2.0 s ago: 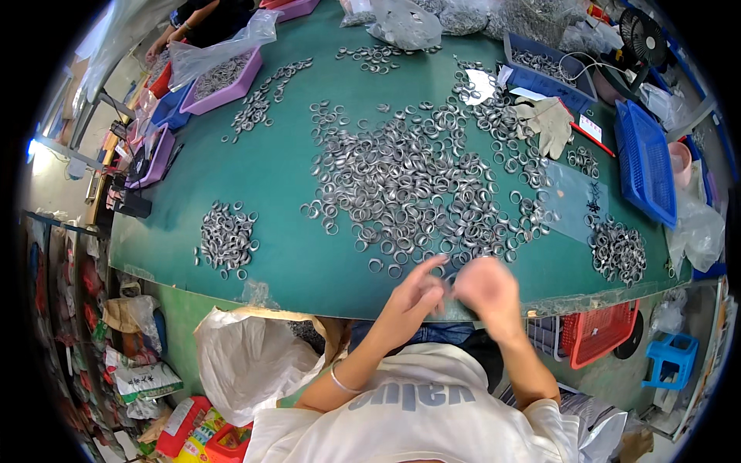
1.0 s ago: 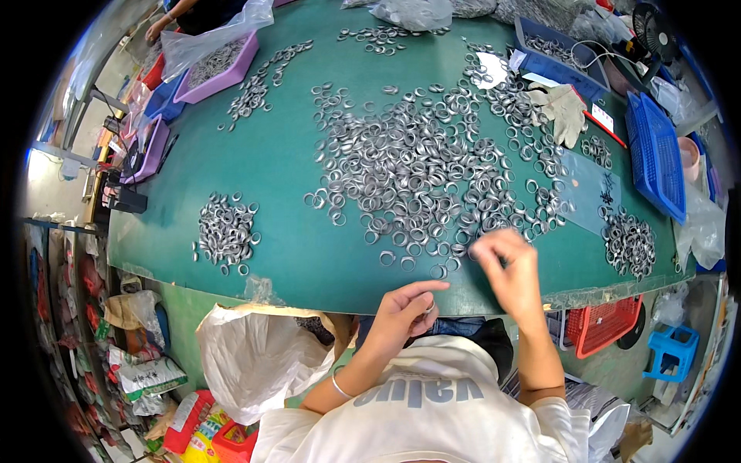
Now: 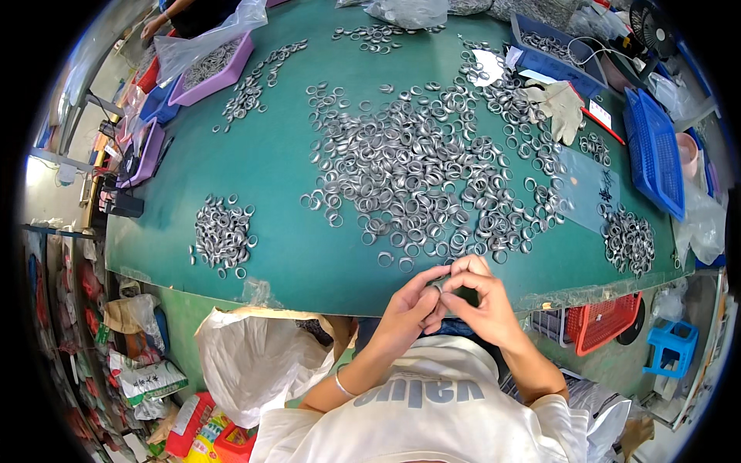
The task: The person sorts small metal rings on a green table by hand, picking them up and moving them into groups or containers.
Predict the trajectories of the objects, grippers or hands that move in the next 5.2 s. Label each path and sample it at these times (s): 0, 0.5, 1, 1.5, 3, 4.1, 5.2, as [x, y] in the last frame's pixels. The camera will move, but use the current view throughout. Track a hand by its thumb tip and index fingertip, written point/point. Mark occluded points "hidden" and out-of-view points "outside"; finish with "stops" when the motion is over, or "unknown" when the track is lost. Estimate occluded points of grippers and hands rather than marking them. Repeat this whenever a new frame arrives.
bunch of small metal rings: [431, 303] [419, 310] [418, 309] [425, 303] [428, 311] [426, 310] [416, 303]
small metal ring: hidden hidden [473, 237] [441, 284] hidden hidden hidden
left hand: [433, 289]/[446, 272] [426, 289]/[439, 279] [427, 287]/[444, 280] [435, 287]/[448, 277] [441, 293]/[449, 282] [436, 287]/[451, 275] [428, 285]/[431, 260]
right hand: [448, 299]/[448, 291] [469, 227]/[474, 226] [477, 247]/[478, 234] [450, 291]/[454, 283] [463, 290]/[463, 280] [483, 248]/[478, 237] [470, 262]/[471, 250]

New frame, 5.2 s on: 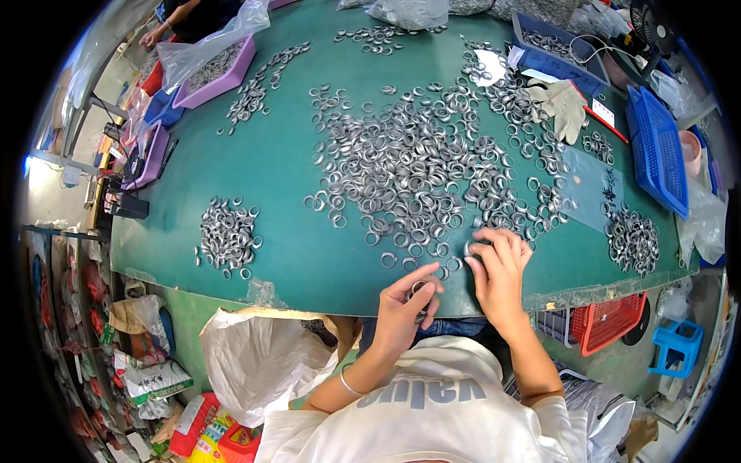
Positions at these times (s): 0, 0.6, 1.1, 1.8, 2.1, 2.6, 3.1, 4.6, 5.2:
bunch of small metal rings: [419, 303] [416, 310] [414, 307] [410, 306] [410, 308] [412, 303] [341, 290] hidden hidden
small metal ring: [454, 264] [453, 264] [450, 282] [439, 285] hidden hidden hidden hidden hidden
small metal ring: [441, 249] [441, 249] [441, 249] [441, 249] [442, 250] [440, 281] hidden hidden hidden
small metal ring: hidden hidden hidden hidden hidden hidden hidden [468, 242] [435, 306]
left hand: [431, 286]/[435, 261] [418, 277]/[434, 287] [433, 296]/[437, 296] [430, 295]/[434, 283] [410, 277]/[421, 283] [428, 289]/[433, 289] [354, 279]/[361, 279] [385, 255]/[373, 220] [431, 301]/[447, 296]
right hand: [473, 262]/[474, 250] [461, 276]/[458, 259] [451, 287]/[452, 283] [445, 285]/[445, 283] [445, 260]/[452, 255] [450, 282]/[442, 281] [444, 289]/[439, 281] [472, 249]/[475, 241] [466, 250]/[470, 240]

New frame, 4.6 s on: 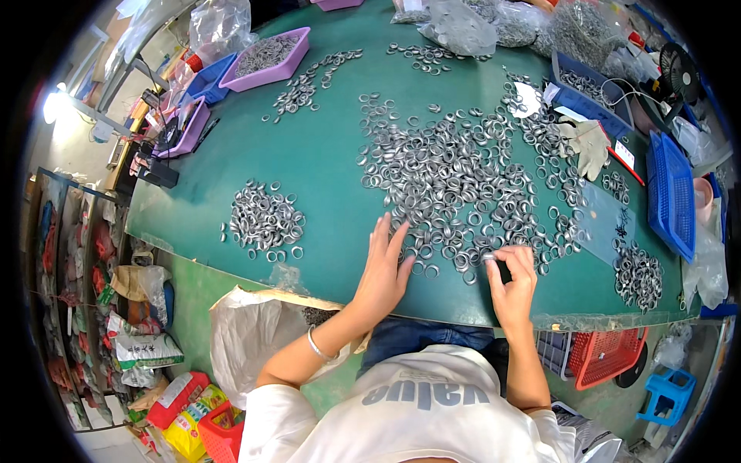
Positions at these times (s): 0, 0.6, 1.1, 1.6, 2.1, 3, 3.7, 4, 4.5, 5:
bunch of small metal rings: hidden hidden hidden hidden [445, 313] [439, 311] [447, 308] [435, 311] [440, 299] [435, 298]
small metal ring: [489, 257] [451, 311] hidden hidden hidden hidden hidden hidden hidden hidden
small metal ring: hidden hidden hidden hidden hidden hidden [482, 248] [480, 270] [464, 286] hidden
left hand: [412, 258]/[406, 224] [449, 307]/[463, 304] [452, 296]/[461, 285] [449, 290]/[457, 279] [452, 291]/[463, 288] [443, 284]/[458, 289] [453, 299]/[463, 287] [447, 286]/[457, 289] [444, 283]/[453, 270] [451, 292]/[459, 286]
right hand: [491, 263]/[495, 257] [487, 263]/[492, 254] [460, 306]/[454, 299] [484, 268]/[486, 264] [488, 246]/[492, 240] [492, 274]/[493, 265] [485, 259]/[490, 247] [481, 276]/[489, 274] [470, 289]/[464, 286] [457, 305]/[458, 293]

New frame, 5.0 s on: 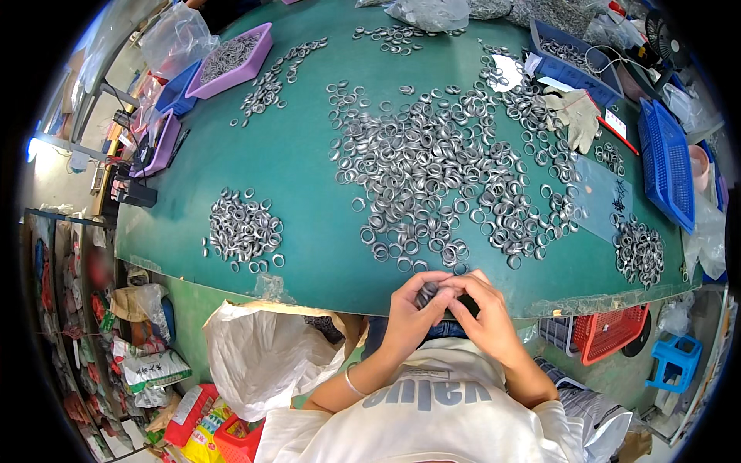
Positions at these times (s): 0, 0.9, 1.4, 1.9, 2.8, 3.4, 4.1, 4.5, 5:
bunch of small metal rings: [426, 295] [421, 307] [422, 298] [421, 298] [431, 311] [425, 315] [426, 303] [425, 304] [430, 316]
small metal ring: hidden [464, 258] [452, 287] hidden hidden hidden hidden hidden hidden
small metal ring: hidden hidden hidden hidden [469, 240] [473, 254] [460, 275] [457, 281] [453, 289]
right hand: [450, 301]/[450, 289] [474, 267]/[475, 260] [459, 287]/[458, 279] [446, 289]/[453, 276] [468, 247]/[467, 241] [475, 259]/[474, 254] [474, 267]/[462, 276] [473, 275]/[458, 283] [460, 298]/[462, 292]

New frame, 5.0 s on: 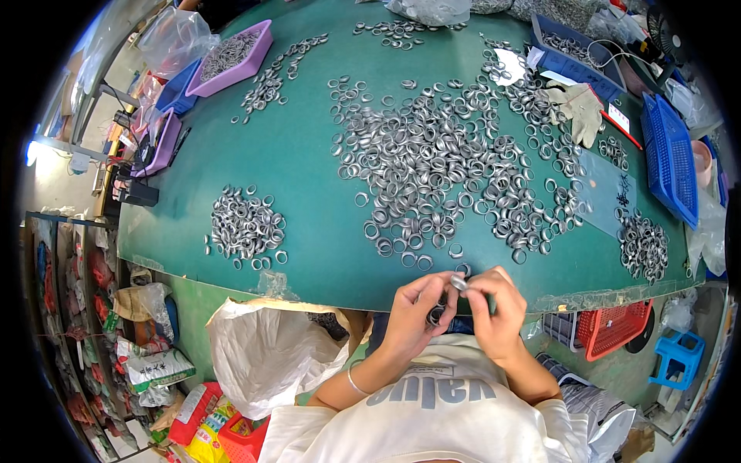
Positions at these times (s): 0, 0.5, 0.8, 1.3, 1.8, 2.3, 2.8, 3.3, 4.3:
bunch of small metal rings: [435, 311] [429, 303] [426, 298] [423, 294] [431, 302] [429, 298] [430, 303] [440, 303] [459, 302]
small metal ring: [455, 251] [455, 251] [458, 251] [449, 278] hidden hidden hidden hidden hidden
wide gray metal ring: hidden hidden hidden hidden [460, 215] [463, 278] [462, 290] [478, 291] [504, 300]
left hand: [442, 281]/[460, 274] [430, 281]/[448, 270] [440, 281]/[448, 268] [442, 282]/[448, 270] [432, 276]/[447, 277] [449, 281]/[458, 262] [450, 291]/[462, 273] [461, 294]/[474, 278] [487, 301]/[499, 287]
right hand: [466, 293]/[467, 287] [468, 261]/[473, 247] [459, 260]/[461, 258] [454, 287]/[456, 280] [471, 227]/[470, 218] [461, 295]/[469, 281] [459, 310]/[469, 292] [467, 311]/[478, 295] [482, 320]/[498, 308]

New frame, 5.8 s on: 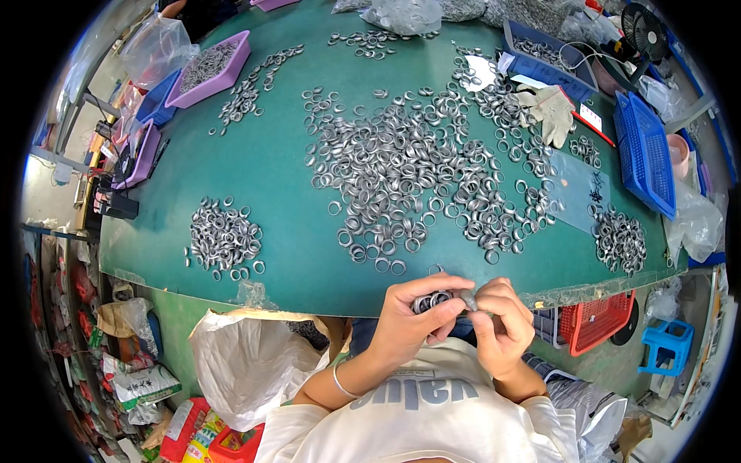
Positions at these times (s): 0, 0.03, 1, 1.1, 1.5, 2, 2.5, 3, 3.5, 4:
bunch of small metal rings: [431, 302] [431, 302] [436, 307] [435, 307] [434, 307] [434, 309] [430, 305] [434, 301] [299, 286] hidden
left hand: [456, 305]/[469, 284] [455, 306]/[469, 284] [459, 309]/[475, 289] [459, 309]/[475, 290] [458, 309]/[476, 288] [458, 313]/[476, 289] [455, 302]/[464, 292] [452, 295]/[462, 287] [294, 260]/[304, 259] [214, 221]/[209, 214]
right hand: [464, 315]/[471, 306] [464, 314]/[472, 307] [464, 322]/[473, 309] [463, 322]/[474, 309] [465, 321]/[474, 308] [465, 323]/[473, 310] [487, 297]/[470, 299] [466, 302]/[458, 301] [489, 243]/[502, 211] [478, 243]/[482, 224]

